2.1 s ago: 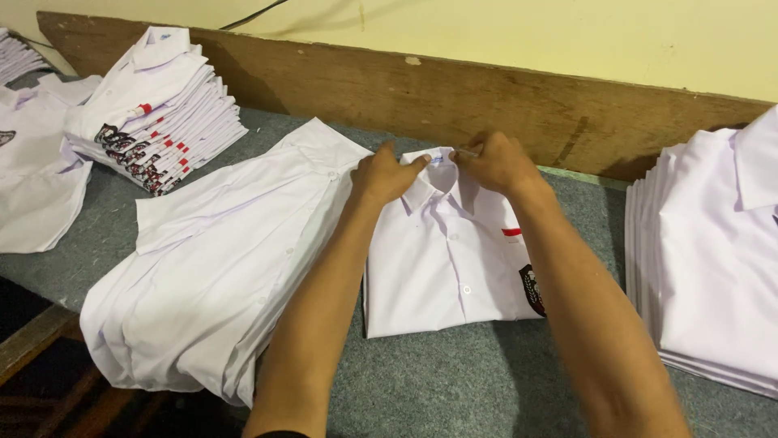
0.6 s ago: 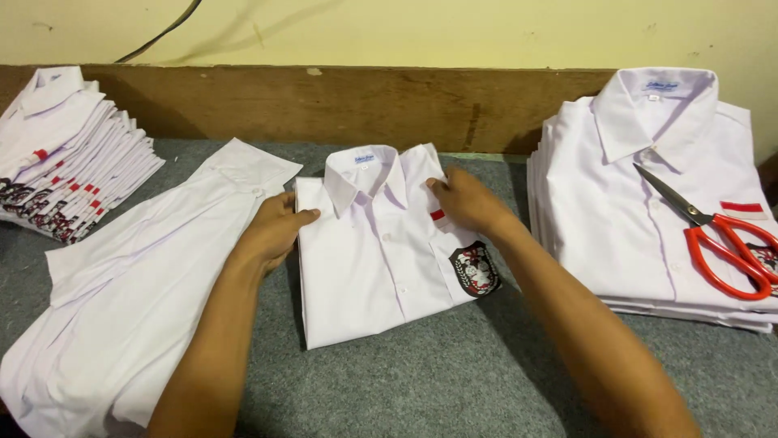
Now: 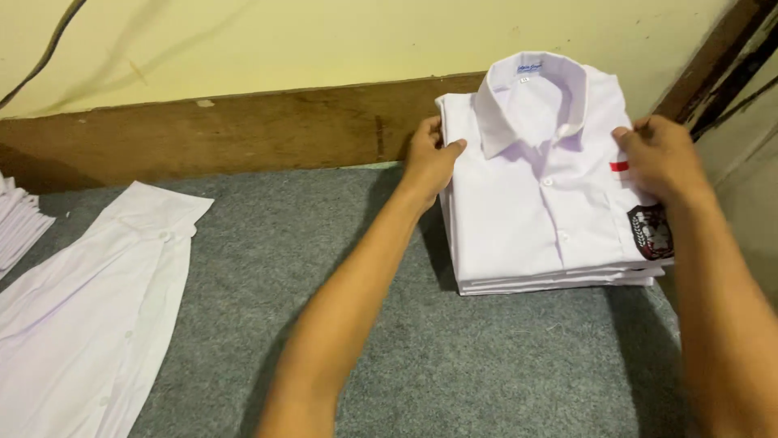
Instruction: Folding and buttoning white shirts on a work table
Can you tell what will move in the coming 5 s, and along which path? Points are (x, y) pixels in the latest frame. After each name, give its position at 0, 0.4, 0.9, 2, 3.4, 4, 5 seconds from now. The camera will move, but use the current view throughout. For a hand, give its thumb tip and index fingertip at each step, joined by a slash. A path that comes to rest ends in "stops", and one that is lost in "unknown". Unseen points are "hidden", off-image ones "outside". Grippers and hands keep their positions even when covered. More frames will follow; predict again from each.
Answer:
folded white shirt with badge: (550, 176) (551, 172) (549, 167) (549, 167) (545, 185) (535, 193) (521, 191)
red-handled scissors: (627, 260) (627, 260) (627, 260) (605, 383) (581, 365) stops
left hand: (460, 141)/(444, 119) (463, 147)/(450, 129) (583, 267)/(596, 210) (603, 277)/(619, 228) (461, 111)/(458, 106) (505, 117)/(493, 104) (520, 142)/(505, 106)
right hand: (616, 128)/(622, 141) (615, 129)/(623, 139) (651, 202)/(655, 206) outside (600, 76)/(599, 92) (565, 94)/(568, 114) (519, 120)/(519, 106)

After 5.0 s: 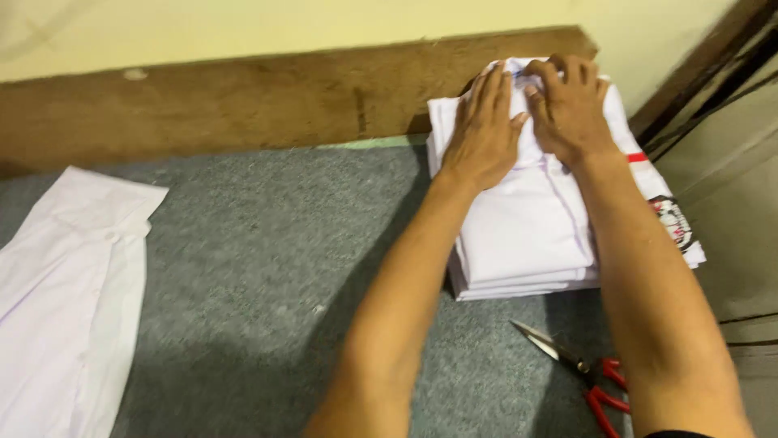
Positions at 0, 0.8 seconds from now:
unbuttoned white shirt: (70, 304) outside
left hand: (529, 112)/(513, 68) (140, 318)/(115, 285)
right hand: (530, 86)/(530, 67) (565, 192)/(555, 196)

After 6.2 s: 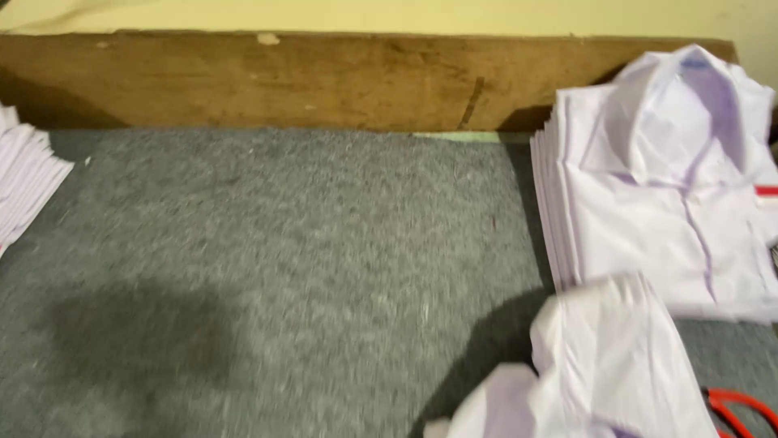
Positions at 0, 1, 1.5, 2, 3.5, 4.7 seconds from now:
unbuttoned white shirt: (590, 377) (590, 377) (590, 377) (590, 377) (389, 281) outside

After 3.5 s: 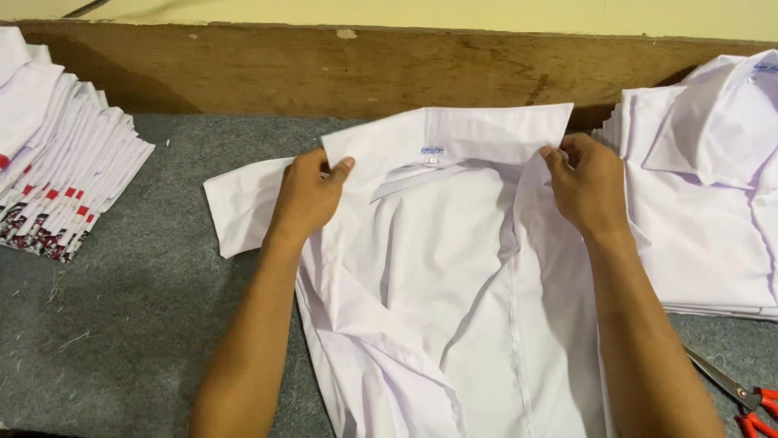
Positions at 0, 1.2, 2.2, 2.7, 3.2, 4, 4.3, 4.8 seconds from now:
red-handled scissors: (744, 397) (744, 397) hidden hidden hidden (467, 215) (477, 203) (498, 190)
unbuttoned white shirt: (444, 280) outside (480, 295) (480, 295) (478, 293) (460, 282) (456, 282) (450, 282)
left hand: (347, 168)/(332, 178) (253, 404)/outside (384, 373)/(416, 343) (309, 332)/(315, 305) (346, 177)/(327, 163) (384, 184)/(372, 160) (387, 204)/(371, 159) (330, 161)/(324, 146)
right hand: (545, 154)/(561, 151) (752, 392)/(765, 407) unknown

